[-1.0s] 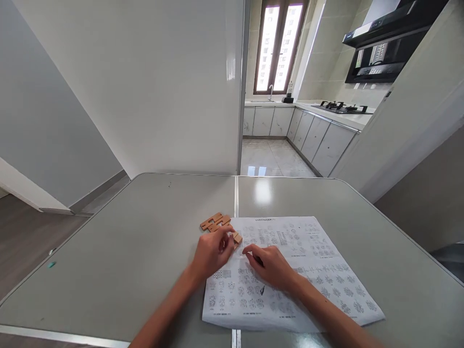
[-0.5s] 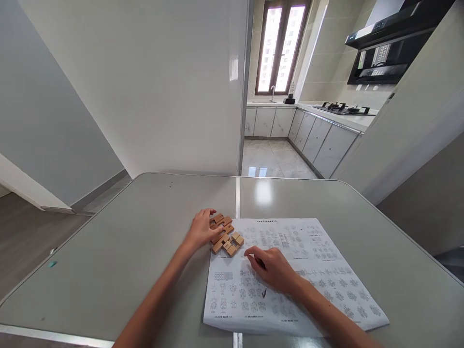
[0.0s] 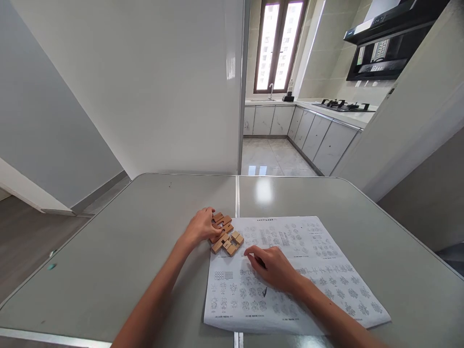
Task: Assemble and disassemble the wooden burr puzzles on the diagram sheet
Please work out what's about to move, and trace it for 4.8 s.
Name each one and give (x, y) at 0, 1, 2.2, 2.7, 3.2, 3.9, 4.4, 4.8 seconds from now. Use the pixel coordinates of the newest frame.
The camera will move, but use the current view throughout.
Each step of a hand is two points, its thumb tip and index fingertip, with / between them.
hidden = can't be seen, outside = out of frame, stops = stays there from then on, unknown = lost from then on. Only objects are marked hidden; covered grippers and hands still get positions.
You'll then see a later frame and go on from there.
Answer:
notched brown wooden puzzle slat: (216, 217) (216, 217) (206, 215) (223, 212) (253, 227) (243, 217) (253, 225) (254, 225)
slotted brown wooden puzzle slat: (222, 231) (220, 232) (207, 225) (223, 224) (256, 238) (268, 219) (264, 219) (263, 219)
left hand: (221, 231)/(217, 217) (218, 232)/(213, 223) (206, 225)/(203, 223) (225, 221)/(224, 222) (251, 231)/(253, 236) (242, 221)/(243, 227) (250, 229)/(253, 234) (250, 230)/(253, 236)
right hand: (251, 256)/(246, 258) (251, 256)/(246, 258) (251, 257)/(246, 258) (252, 247)/(248, 248) (259, 236)/(262, 248) (274, 221)/(265, 220) (269, 228)/(265, 215) (267, 230)/(263, 216)

